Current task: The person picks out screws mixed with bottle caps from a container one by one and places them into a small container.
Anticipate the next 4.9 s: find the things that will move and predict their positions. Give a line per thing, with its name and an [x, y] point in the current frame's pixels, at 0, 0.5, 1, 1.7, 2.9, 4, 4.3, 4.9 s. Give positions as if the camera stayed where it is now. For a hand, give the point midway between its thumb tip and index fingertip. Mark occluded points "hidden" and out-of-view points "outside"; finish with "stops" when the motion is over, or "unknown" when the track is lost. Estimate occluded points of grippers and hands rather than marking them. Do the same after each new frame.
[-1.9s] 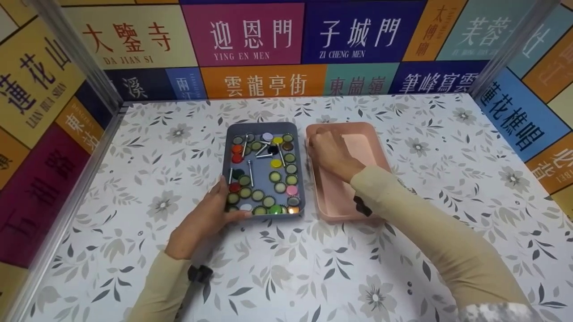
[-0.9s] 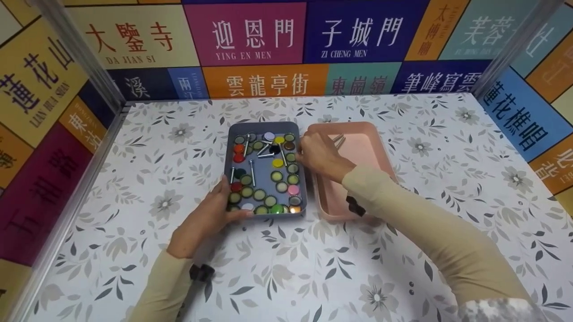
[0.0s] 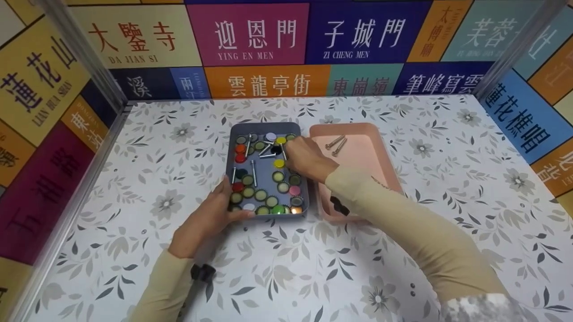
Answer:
right hand: [297, 156] [297, 152] [292, 156] [292, 156] [292, 156] [299, 143] stops

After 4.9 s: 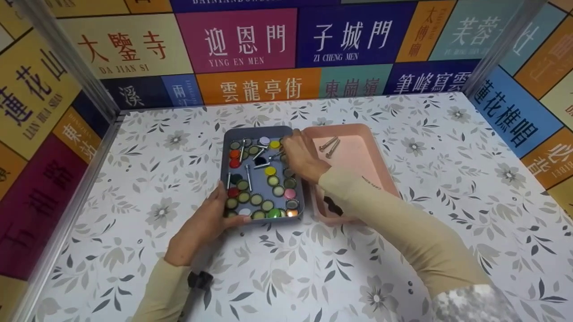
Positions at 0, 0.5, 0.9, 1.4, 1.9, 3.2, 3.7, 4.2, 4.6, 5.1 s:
long silver screw: [277, 157] [279, 154] [282, 155] [289, 152] [297, 150] [314, 145] [323, 147] [330, 155] stops
right hand: [294, 147] [300, 145] [300, 143] [305, 141] [315, 140] [331, 137] [341, 140] [345, 149] stops

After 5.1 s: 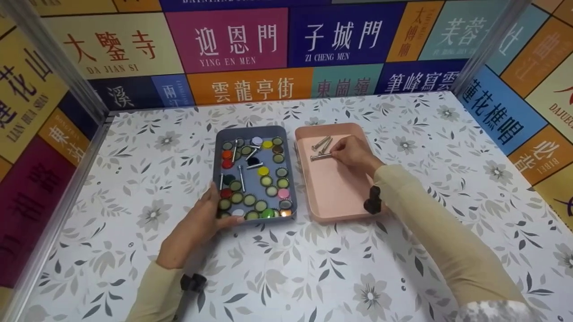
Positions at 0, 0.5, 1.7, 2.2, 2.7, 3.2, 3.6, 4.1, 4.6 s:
right hand: [338, 150] [338, 152] [333, 144] [331, 140] [316, 139] [299, 146] [287, 143] [277, 149] [273, 150]

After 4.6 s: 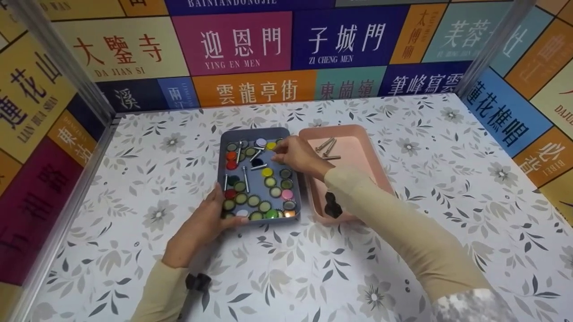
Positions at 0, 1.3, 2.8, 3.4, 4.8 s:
short silver screw: [259, 166] [259, 166] [258, 167] [257, 168] [269, 155]
right hand: [277, 151] [268, 157] [269, 164] [272, 164] [282, 149]

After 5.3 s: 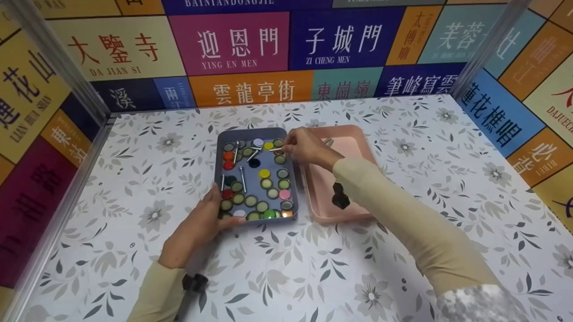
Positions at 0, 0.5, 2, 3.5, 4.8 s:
short silver screw: [278, 148] [285, 149] [320, 156] [330, 162] hidden
right hand: [288, 146] [298, 145] [334, 152] [342, 157] [313, 148]

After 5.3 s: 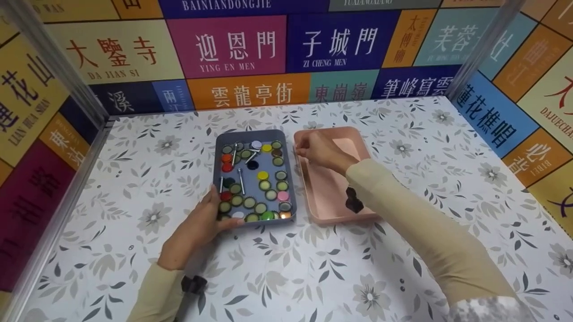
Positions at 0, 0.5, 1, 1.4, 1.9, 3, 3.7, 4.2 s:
right hand: [303, 148] [292, 152] [282, 156] [273, 165] [268, 172] [256, 186] [249, 191] [250, 189]

